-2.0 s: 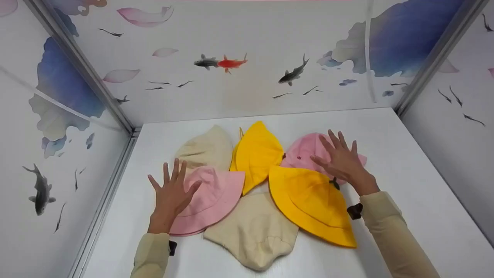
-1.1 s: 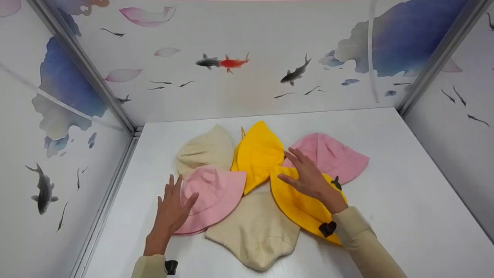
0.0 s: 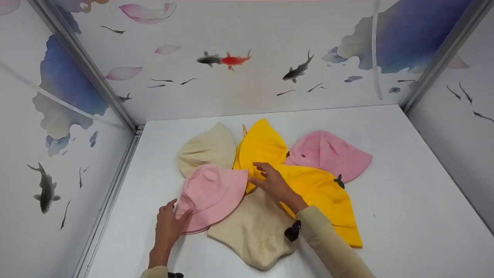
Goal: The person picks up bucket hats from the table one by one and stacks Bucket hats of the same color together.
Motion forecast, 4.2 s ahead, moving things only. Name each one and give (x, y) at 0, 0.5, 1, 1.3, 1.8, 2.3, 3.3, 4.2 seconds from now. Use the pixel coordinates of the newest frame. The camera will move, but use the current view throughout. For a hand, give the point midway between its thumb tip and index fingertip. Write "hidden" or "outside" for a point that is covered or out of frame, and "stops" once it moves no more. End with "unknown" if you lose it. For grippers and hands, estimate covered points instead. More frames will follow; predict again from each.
light pink bucket hat: (211, 195) (211, 195) (211, 196) (211, 194) (213, 191) (220, 186) (236, 184) (235, 185)
left hand: (188, 206) (190, 210) (190, 214) (187, 211) (187, 201) (190, 195) (206, 190) (206, 191)
right hand: (255, 173) (250, 171) (248, 173) (246, 175) (253, 173) (261, 175) (280, 180) (289, 183)

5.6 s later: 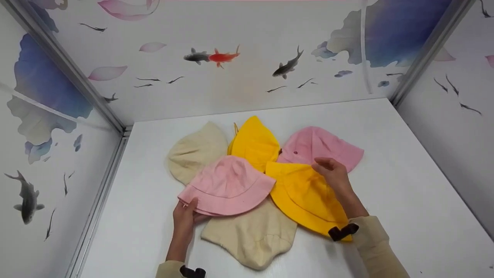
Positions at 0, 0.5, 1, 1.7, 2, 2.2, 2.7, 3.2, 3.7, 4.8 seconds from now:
light pink bucket hat: (228, 185) (228, 185) (227, 186) (227, 185) (228, 186) (228, 185) (229, 185) (229, 186) (228, 185) (234, 195)
pink bucket hat with small red emblem: (320, 149) (320, 149) (320, 149) (320, 150) (321, 149) (321, 148) (320, 136) (313, 121) (294, 120) (237, 141)
left hand: (198, 195) (199, 195) (198, 195) (198, 194) (198, 194) (198, 195) (199, 195) (199, 196) (196, 195) (188, 194)
right hand: (318, 163) (336, 158) (354, 156) (356, 157) (354, 158) (356, 151) (354, 128) (344, 115) (330, 112) (260, 133)

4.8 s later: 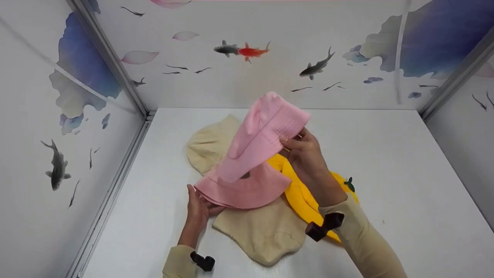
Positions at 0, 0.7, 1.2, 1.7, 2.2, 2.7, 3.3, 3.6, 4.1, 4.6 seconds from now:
light pink bucket hat: (249, 189) (244, 195) (250, 204) hidden hidden hidden hidden hidden hidden hidden
pink bucket hat with small red emblem: (262, 135) (233, 156) (240, 172) (244, 176) (244, 177) (248, 177) (253, 178) (255, 177) (280, 159) (322, 134)
left hand: (203, 183) (199, 182) (212, 182) (215, 186) (216, 187) (217, 186) (225, 187) (228, 190) (234, 197) (235, 212)
right hand: (285, 130) (258, 155) (272, 176) (287, 177) (281, 174) (273, 177) (279, 176) (283, 177) (300, 162) (342, 141)

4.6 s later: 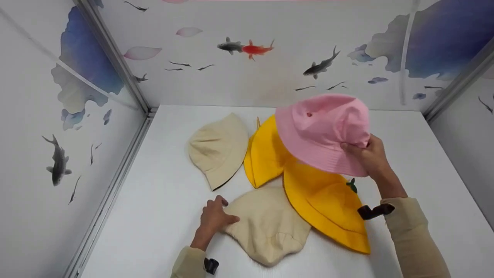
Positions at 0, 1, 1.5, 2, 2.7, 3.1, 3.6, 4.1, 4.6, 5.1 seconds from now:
pink bucket hat with small red emblem: (326, 134) (342, 144) (337, 140) stops
beige bucket hat: (266, 224) (264, 225) (262, 225) (261, 224) (258, 221) (252, 216) (250, 215) (238, 209) (246, 202) (252, 194)
left hand: (237, 211) (233, 208) (239, 207) (241, 210) (235, 209) (233, 199) (229, 193) (223, 180) (235, 168) (228, 174)
right hand: (346, 141) (357, 155) (353, 159) (355, 160) (364, 164) (334, 160) (300, 187) (288, 173) (251, 155) (255, 157)

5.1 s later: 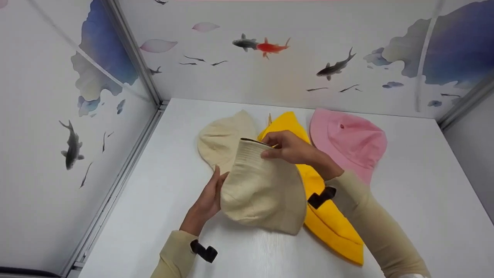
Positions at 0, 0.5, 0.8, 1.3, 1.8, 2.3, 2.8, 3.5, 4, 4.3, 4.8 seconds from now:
beige bucket hat: (262, 188) (265, 170) (271, 165) (281, 168) (281, 177) (288, 184) (288, 186) (289, 189) stops
left hand: (237, 169) (247, 185) (254, 192) (243, 172) (242, 175) (242, 185) (241, 187) (225, 178) (224, 168) stops
right hand: (264, 154) (290, 135) (304, 138) (324, 160) (326, 170) (331, 175) (331, 177) (334, 181) stops

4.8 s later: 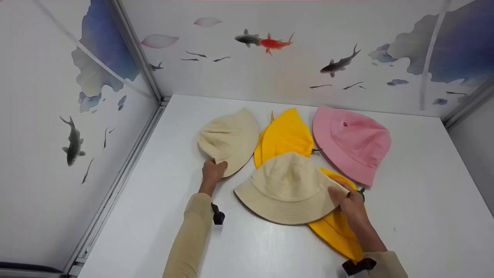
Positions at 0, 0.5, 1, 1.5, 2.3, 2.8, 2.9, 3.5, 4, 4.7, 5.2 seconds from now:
beige bucket hat: (291, 188) (291, 189) (290, 189) (290, 189) (289, 190) (291, 193) (293, 194) (294, 212) (279, 220) hidden hidden
beige bucket hat: (229, 141) (225, 143) (225, 142) (226, 140) (242, 136) (270, 138) (280, 141) (312, 164) (307, 185) (295, 190) (292, 189)
left hand: (227, 165) (217, 163) (220, 158) (221, 151) (236, 142) (259, 148) (265, 150) (291, 172) (285, 188) (261, 191) (254, 187)
right hand: (335, 181) (335, 182) (334, 183) (334, 184) (338, 183) (343, 182) (344, 182) (347, 179) (345, 182) (333, 189) (330, 189)

